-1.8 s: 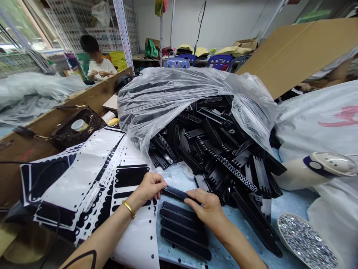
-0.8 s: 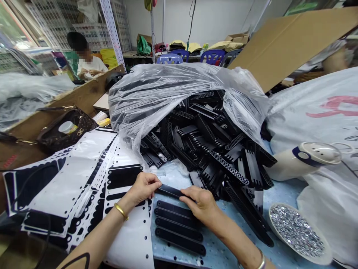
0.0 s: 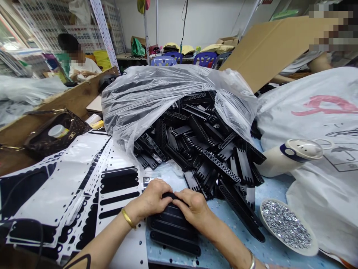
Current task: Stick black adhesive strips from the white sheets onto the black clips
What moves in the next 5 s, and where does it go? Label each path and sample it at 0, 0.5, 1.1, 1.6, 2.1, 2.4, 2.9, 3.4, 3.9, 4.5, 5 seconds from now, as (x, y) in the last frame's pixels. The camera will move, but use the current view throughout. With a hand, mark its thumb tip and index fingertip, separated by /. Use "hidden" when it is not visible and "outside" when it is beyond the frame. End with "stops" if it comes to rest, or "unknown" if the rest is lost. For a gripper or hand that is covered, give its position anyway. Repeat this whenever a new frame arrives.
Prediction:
thin black pick tool: hidden hidden (215, 228) (214, 224) (199, 216) (192, 208) (191, 208) (187, 207) (186, 201) (196, 209) (204, 210)
right hand: (174, 199)/(169, 196) (194, 206)/(191, 206) (241, 240)/(240, 241) (225, 230)/(221, 244) (204, 216)/(201, 224) (196, 210)/(192, 215) (194, 209)/(190, 215) (189, 204)/(188, 212) (187, 200)/(185, 210) (201, 210)/(195, 218) (207, 210)/(203, 213)

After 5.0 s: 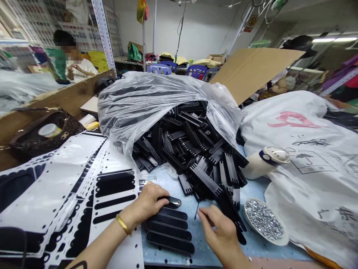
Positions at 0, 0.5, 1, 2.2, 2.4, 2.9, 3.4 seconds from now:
left hand: (167, 200)/(170, 200) (161, 200)/(167, 195) (158, 193)/(169, 187) (156, 195)/(169, 188) stops
right hand: (199, 210)/(196, 213) (178, 198)/(183, 209) (176, 195)/(181, 205) (179, 196)/(185, 207) (179, 199)/(186, 210) (179, 199)/(186, 211) (177, 198)/(181, 207)

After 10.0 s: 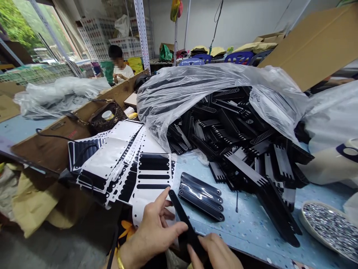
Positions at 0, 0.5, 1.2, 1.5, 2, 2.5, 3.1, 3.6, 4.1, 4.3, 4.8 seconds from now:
black plastic clip: (187, 226) (177, 224) (190, 214) (193, 211) (191, 207) (192, 208) (192, 210) stops
thin black pick tool: (237, 200) (237, 200) (238, 210) (240, 207) (241, 242) (221, 225) (219, 228) (217, 227) hidden hidden hidden
left hand: (184, 225)/(174, 189) (178, 230)/(182, 232) (191, 219)/(189, 219) (196, 220)/(194, 218) (175, 188)/(181, 188) (205, 219)/(201, 226) (206, 224)/(199, 226) stops

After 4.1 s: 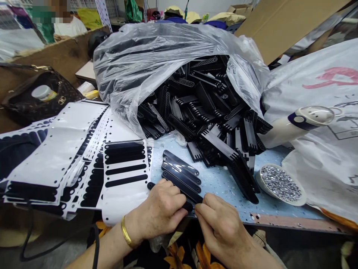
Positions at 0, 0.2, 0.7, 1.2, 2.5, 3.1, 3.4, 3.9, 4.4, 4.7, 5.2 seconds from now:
left hand: (185, 208)/(179, 212) (185, 208)/(179, 212) (185, 208)/(178, 213) (185, 209)/(181, 214) (185, 211)/(179, 212) (183, 211)/(178, 211) (184, 212)/(178, 212) (183, 214)/(178, 215) (182, 215)/(175, 215) (184, 213)/(181, 213) (184, 212)/(183, 211)

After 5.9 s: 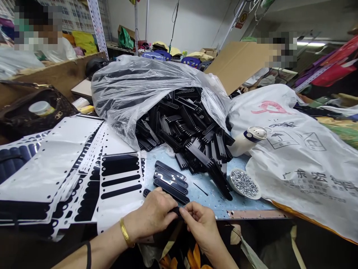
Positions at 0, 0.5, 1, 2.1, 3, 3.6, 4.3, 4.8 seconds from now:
black plastic clip: (163, 203) (164, 204) (164, 205) (165, 203) (167, 206) (168, 208) (170, 209) (166, 205)
left hand: (175, 213)/(173, 215) (165, 207)/(165, 215) (160, 203)/(164, 210) (160, 201)/(165, 208) (163, 204)/(168, 212) (163, 207)/(169, 214) (167, 211)/(173, 212) (160, 191)/(148, 194)
right hand: (176, 206)/(183, 218) (174, 207)/(182, 218) (173, 205)/(180, 218) (179, 205)/(185, 219) (174, 206)/(177, 207) (185, 199)/(184, 214) (187, 201)/(184, 215) (183, 201)/(186, 217)

